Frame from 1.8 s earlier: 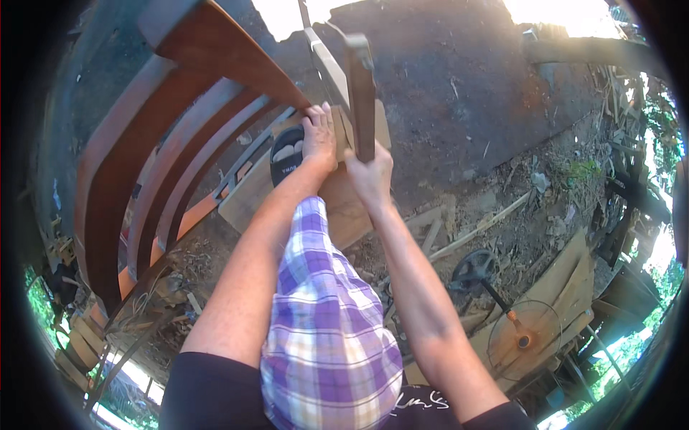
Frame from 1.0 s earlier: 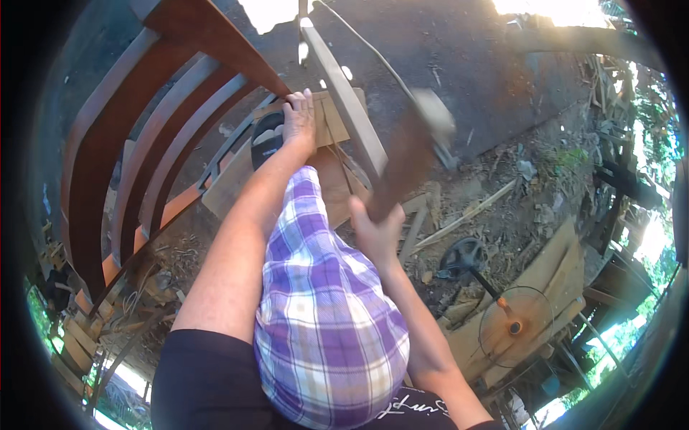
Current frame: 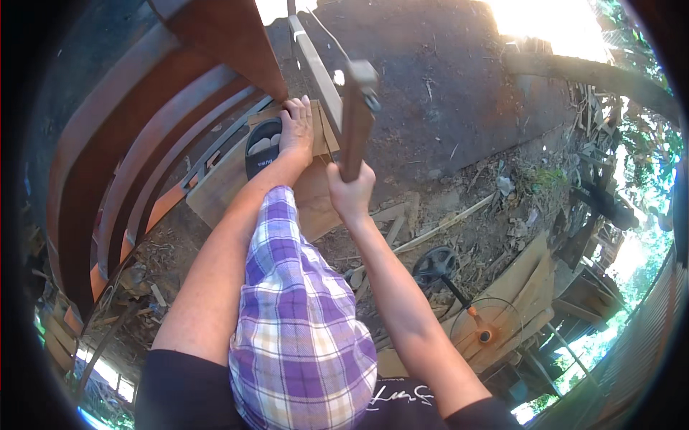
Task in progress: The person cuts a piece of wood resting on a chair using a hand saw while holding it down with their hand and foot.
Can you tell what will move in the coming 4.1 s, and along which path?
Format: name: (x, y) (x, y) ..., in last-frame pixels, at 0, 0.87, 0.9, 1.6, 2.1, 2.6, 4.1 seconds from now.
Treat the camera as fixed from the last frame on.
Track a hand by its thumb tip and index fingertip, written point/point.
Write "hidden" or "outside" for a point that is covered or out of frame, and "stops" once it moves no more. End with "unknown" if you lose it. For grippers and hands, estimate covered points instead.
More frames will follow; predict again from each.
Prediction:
wooden frame saw: (327, 91) (337, 114) (338, 121) (343, 115) (322, 83) (334, 82) (327, 73)
right hand: (337, 173)/(340, 174) (348, 211)/(354, 210) (347, 219)/(353, 218) (346, 204)/(351, 205) (332, 155)/(335, 152) (336, 141)/(339, 143) (335, 138)/(338, 137)

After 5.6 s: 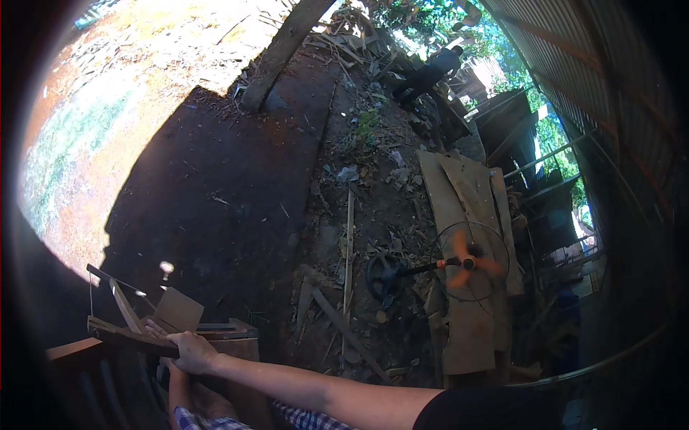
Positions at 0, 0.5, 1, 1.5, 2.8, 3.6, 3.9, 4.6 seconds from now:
wooden frame saw: (127, 312) (129, 311) (125, 323) (118, 307) (150, 323) (136, 315) (128, 328) (149, 324)
left hand: (171, 334)/(161, 329) (163, 321)/(155, 316) (163, 334)/(152, 327) (174, 342)/(152, 329) (183, 349)/(145, 325) (186, 349)/(141, 327) (185, 342)/(142, 319) (191, 352)/(154, 324)
right hand: (171, 357)/(167, 344) (171, 349)/(167, 337) (168, 354)/(161, 342) (165, 344)/(162, 333) (210, 372)/(210, 365) (192, 350)/(202, 350) (204, 376)/(199, 366) (212, 369)/(208, 361)

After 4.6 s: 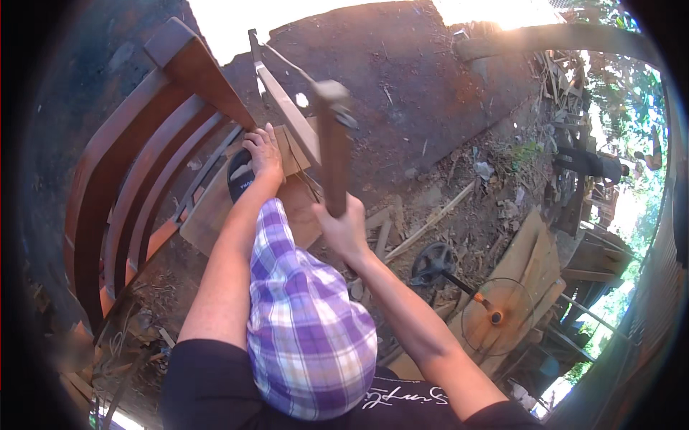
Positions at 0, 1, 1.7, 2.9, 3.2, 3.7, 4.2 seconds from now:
wooden frame saw: (300, 127) (293, 113) (295, 111) (304, 128) (291, 109) (283, 97) (314, 122)
left hand: (276, 177)/(268, 130) (271, 150)/(270, 126) (271, 147)/(269, 126) (279, 175)/(274, 126) (278, 176)/(272, 125) (275, 166)/(272, 127) (274, 153)/(277, 130)
right hand: (321, 209)/(321, 200) (306, 164)/(309, 165) (307, 167)/(311, 171) (322, 195)/(326, 200) (304, 165)/(306, 171) (294, 145)/(298, 152) (322, 188)/(325, 196)

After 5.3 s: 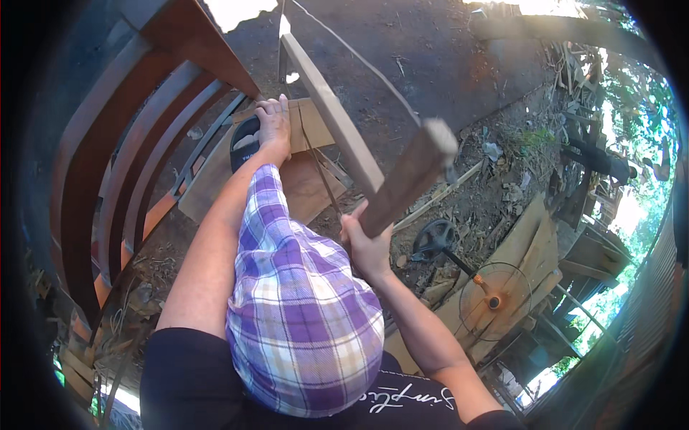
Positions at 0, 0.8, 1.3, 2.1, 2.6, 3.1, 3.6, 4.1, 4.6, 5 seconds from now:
wooden frame saw: (339, 124) (302, 87) (287, 82) (313, 82) (325, 78) (322, 82) (327, 79) stops
left hand: (282, 152)/(284, 94) (278, 116)/(276, 92) (271, 117)/(269, 91) (294, 134)/(279, 100) (284, 134)/(271, 100) (283, 131)/(274, 104) (283, 129)/(277, 110) stops
right hand: (338, 197)/(346, 209) (319, 166)/(322, 159) (310, 161)/(314, 158) (355, 177)/(359, 176) (356, 167)/(363, 171) (349, 171)/(357, 168) (355, 172)/(361, 170) (352, 172)/(360, 160) (356, 171)/(364, 163) (356, 170)/(365, 165)

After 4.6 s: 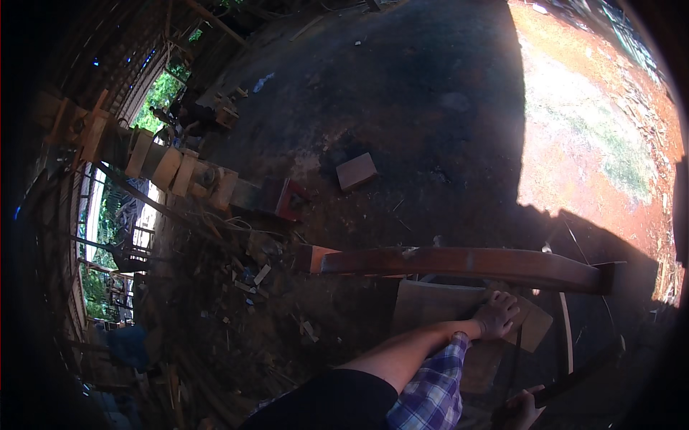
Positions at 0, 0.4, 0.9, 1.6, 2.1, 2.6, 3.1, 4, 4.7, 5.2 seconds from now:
wooden frame saw: (567, 328) (568, 328) (569, 328) (568, 327) (570, 328) (570, 329) (566, 338) (551, 333) (552, 304) (552, 332)
left hand: (509, 324)/(517, 309) (510, 323)/(516, 310) (510, 323)/(516, 310) (511, 322)/(513, 313) (510, 322)/(514, 312) (511, 322)/(514, 312) (504, 330)/(515, 307) (499, 329)/(523, 294) stops
right hand: (523, 391)/(529, 390) (525, 391)/(530, 392) (525, 392)/(530, 391) (522, 393)/(528, 392) (525, 392)/(530, 390) (524, 392)/(529, 392) (523, 394)/(524, 398) (506, 388)/(506, 395) (523, 345)/(519, 354) (523, 373)/(519, 383)

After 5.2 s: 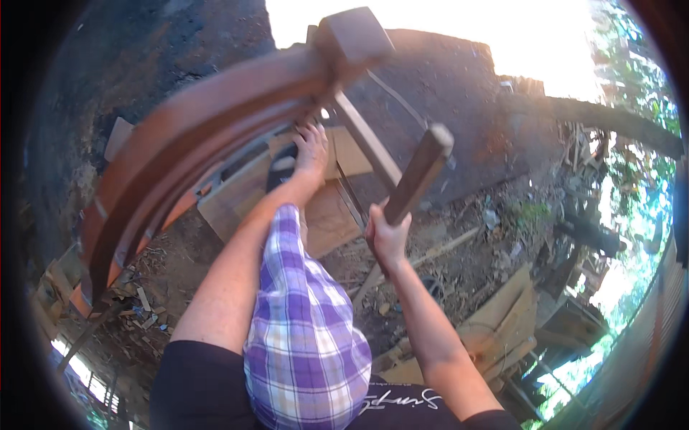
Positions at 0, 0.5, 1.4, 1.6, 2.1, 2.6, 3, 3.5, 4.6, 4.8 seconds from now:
wooden frame saw: (374, 148) (369, 143) (351, 127) (387, 171) (370, 165) (374, 163) (369, 145) (361, 120) (382, 164) (388, 149)
left hand: (317, 172)/(320, 124) (319, 153)/(323, 132) (318, 153)/(323, 132) (318, 152)/(324, 129) (320, 156)/(329, 132) (318, 183)/(323, 129) (318, 185)/(322, 132) (323, 166)/(325, 133) (321, 159)/(322, 131) (324, 172)/(323, 136)
right hand: (374, 205)/(378, 216) (360, 226)/(362, 238) (352, 197)/(356, 202) (380, 258)/(386, 264) (361, 244)/(365, 248) (365, 231)/(369, 237) (369, 215)/(371, 220) (340, 95)/(346, 100) (374, 243)/(373, 246) (377, 243)/(377, 246)

